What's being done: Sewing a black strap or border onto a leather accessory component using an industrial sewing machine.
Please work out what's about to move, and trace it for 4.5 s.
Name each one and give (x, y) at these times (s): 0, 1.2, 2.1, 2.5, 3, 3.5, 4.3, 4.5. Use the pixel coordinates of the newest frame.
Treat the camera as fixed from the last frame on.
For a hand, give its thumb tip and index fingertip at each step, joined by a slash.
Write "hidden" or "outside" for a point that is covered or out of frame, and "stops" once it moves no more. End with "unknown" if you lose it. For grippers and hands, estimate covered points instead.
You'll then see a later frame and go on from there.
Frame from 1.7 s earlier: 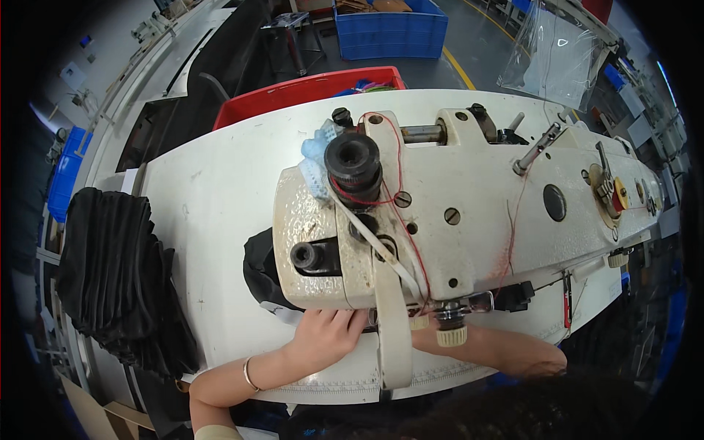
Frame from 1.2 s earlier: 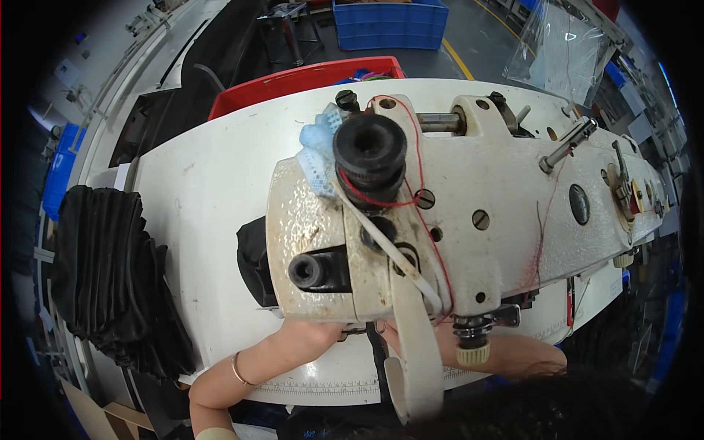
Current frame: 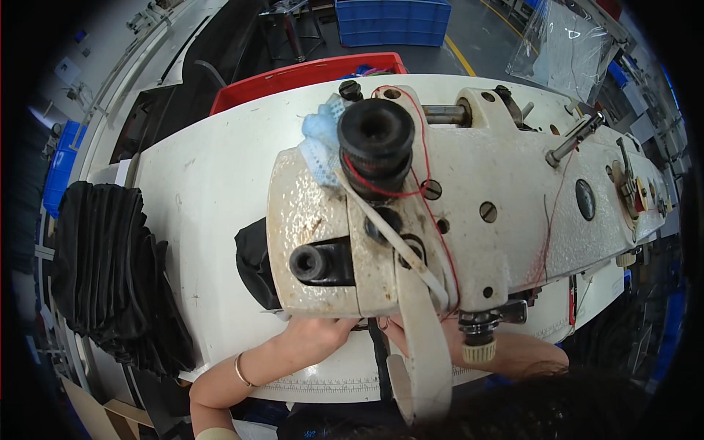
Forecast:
black fabric piece with label: (255, 264) (264, 251) (257, 276) (263, 297) (256, 262) (315, 307) (303, 326) (284, 328)
black strap: (381, 357) (379, 345) (375, 353) (377, 365) (375, 348) (374, 329) (378, 325) (377, 322)
left hand: (343, 320)/(364, 303) (345, 316)/(359, 294) (333, 324)/(348, 306) (349, 335)/(362, 316) (341, 316)/(356, 296) (349, 398)/(346, 392) (260, 334)/(268, 328) (229, 326)/(252, 333)
right hand: (389, 340)/(375, 324) (413, 303)/(392, 291) (397, 343)/(387, 330) (398, 349)/(390, 334) (395, 329)/(383, 317) (383, 389)/(371, 378) (401, 403)/(390, 392) (402, 404)/(391, 392)

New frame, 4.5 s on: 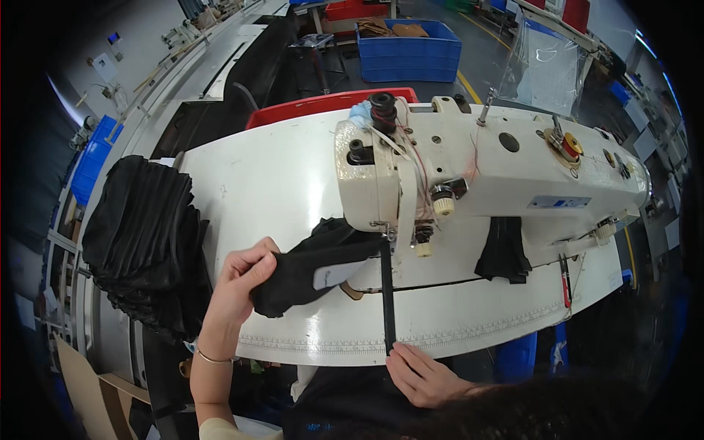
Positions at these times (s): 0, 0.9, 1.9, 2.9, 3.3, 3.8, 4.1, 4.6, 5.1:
black fabric piece with label: (313, 267) (331, 267) (340, 302) (342, 301) (342, 302) (313, 266) (308, 225) (309, 235) (309, 246)
black strap: (387, 295) (387, 300) (390, 315) (388, 314) (388, 312) (384, 319) (388, 299) stops
left hand: (272, 256)/(285, 273) (328, 329)/(345, 314) (363, 371)/(376, 357) (368, 367)/(381, 350) (368, 367)/(381, 348) (368, 303)/(381, 282) (356, 277)/(368, 263) (352, 293)/(373, 276) (359, 298)/(375, 278)
right hand: (407, 377)/(398, 362) (406, 379)/(396, 362) (405, 386)/(398, 366) (402, 394)/(398, 368) (398, 395)/(394, 369) (402, 326)/(394, 310) (403, 299)/(385, 286) (401, 307)/(400, 294) (407, 304)/(407, 298)

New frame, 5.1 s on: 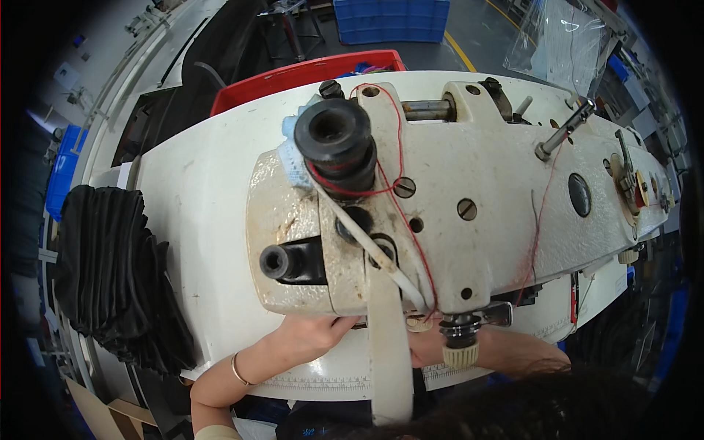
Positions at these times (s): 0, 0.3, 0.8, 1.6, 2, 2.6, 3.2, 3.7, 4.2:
black fabric piece with label: (277, 274) (278, 281) (270, 207) (264, 316) (246, 335) (244, 297) (250, 271) (263, 270) (270, 290)
black strap: (375, 328) (375, 328) (317, 348) (225, 369) (264, 380) (271, 349) (279, 327) (303, 292) hidden
black strap: (419, 381) (419, 392) (416, 375) (338, 368) (353, 379) (351, 346) (350, 351) (370, 337) (376, 394)
left hand: (343, 326)/(359, 304) (341, 325)/(360, 303) (341, 290)/(346, 268) (302, 333)/(303, 307) (347, 327)/(337, 289) (331, 263)/(341, 235) (349, 247)/(361, 214) (271, 349)/(274, 330) (239, 372)/(267, 345)
right hand: (398, 333)/(398, 325) (403, 304)/(403, 298) (397, 298)/(384, 283) (335, 311)/(340, 304) (347, 315)/(344, 305) (379, 324)/(364, 308) (395, 314)/(369, 297) (383, 420)/(363, 408) (307, 309)/(295, 274)

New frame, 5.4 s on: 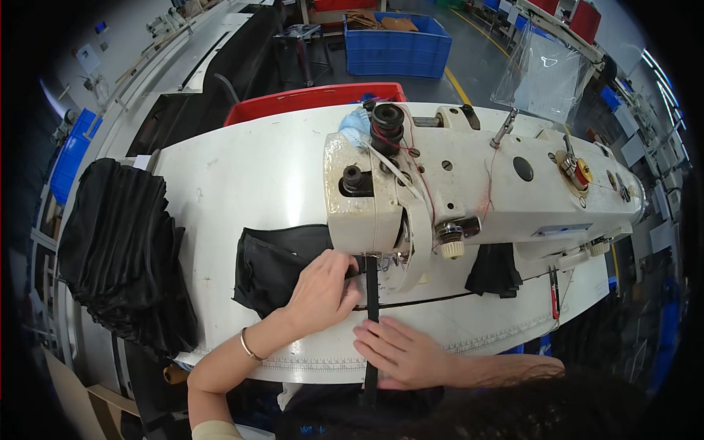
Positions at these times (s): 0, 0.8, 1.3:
black fabric piece with label: (280, 264) (253, 275) (251, 275)
left hand: (351, 286)/(353, 269) (340, 308)/(348, 286) (347, 317)/(352, 290)
right hand: (382, 376)/(361, 340) (387, 326)/(387, 324) (381, 328)/(387, 329)

